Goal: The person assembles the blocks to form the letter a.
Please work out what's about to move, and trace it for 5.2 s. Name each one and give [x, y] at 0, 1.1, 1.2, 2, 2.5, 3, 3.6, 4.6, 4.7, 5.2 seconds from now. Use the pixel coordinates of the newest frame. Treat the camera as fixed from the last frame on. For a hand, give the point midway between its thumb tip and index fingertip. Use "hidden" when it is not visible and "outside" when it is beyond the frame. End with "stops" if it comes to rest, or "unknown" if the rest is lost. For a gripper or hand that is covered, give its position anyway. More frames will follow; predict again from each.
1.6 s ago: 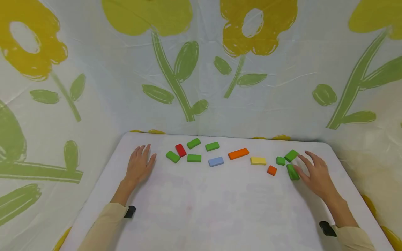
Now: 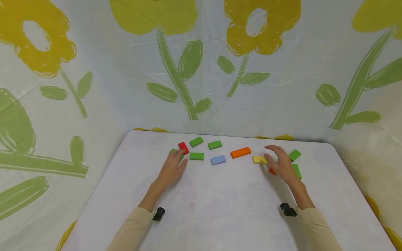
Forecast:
long orange block: [241, 152] [240, 152] [240, 153] [239, 153] [238, 158] [238, 162] [237, 163] stops
light blue block: [218, 160] [218, 160] [218, 160] [219, 160] [218, 159] [217, 158] [216, 155] [216, 154] stops
left hand: [186, 156] [209, 158] [211, 159] [223, 160] [228, 161] [230, 160] [232, 158] [235, 156] stops
right hand: [266, 152] [244, 151] [242, 152] [240, 154] [239, 157] [241, 160] [240, 165] [252, 162] [255, 161] [270, 162]

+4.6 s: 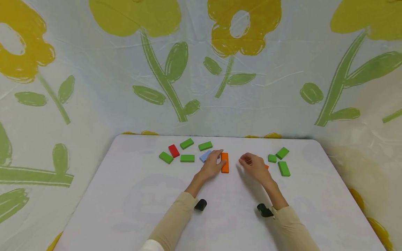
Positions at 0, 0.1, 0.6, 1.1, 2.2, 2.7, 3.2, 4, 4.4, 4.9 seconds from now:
small orange square block: [266, 167] [266, 167] [266, 167] [263, 167] [256, 170] [240, 172] [230, 177] [226, 176] stops
right hand: [242, 161] [245, 160] [259, 160] [265, 169] [258, 169] [243, 171] [233, 175] [230, 174] [229, 169] [227, 168]

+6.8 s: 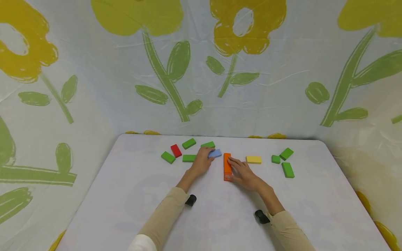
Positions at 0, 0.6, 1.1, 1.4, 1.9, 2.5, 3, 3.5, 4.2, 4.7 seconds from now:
green rectangular block: [189, 158] [189, 158] [189, 158] [189, 158] [189, 158] [191, 158] [195, 157] [202, 156] stops
left hand: [215, 154] [218, 154] [218, 154] [214, 154] [202, 156] [193, 158] [197, 158] [205, 157] stops

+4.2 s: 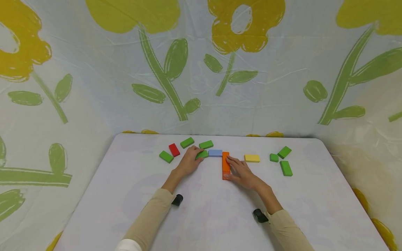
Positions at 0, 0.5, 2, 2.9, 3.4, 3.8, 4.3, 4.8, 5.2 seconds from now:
green rectangular block: [206, 144] [206, 144] [205, 143] [205, 149] [206, 161] [211, 171] [215, 183] [218, 188] [221, 188]
left hand: [205, 155] [205, 154] [207, 143] [205, 148] [207, 160] [213, 171] [217, 182] [220, 188] [221, 189]

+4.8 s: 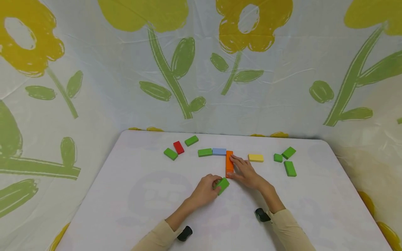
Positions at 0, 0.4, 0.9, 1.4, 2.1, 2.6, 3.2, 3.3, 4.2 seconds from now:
green rectangular block: [222, 186] [225, 186] [227, 186] stops

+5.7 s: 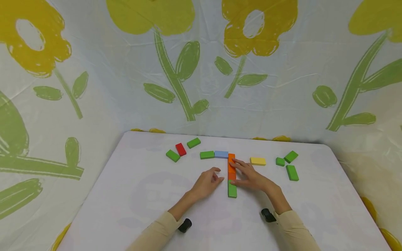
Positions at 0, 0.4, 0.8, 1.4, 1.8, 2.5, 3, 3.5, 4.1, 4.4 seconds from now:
green rectangular block: [173, 155] [173, 155] [173, 155] [173, 155] [173, 155] [175, 155] [182, 160] [193, 163] [208, 168] [215, 172]
left hand: [223, 176] [208, 165] [196, 158] [178, 152] [174, 153] [176, 154] [183, 156] [195, 158] [210, 163] [218, 167]

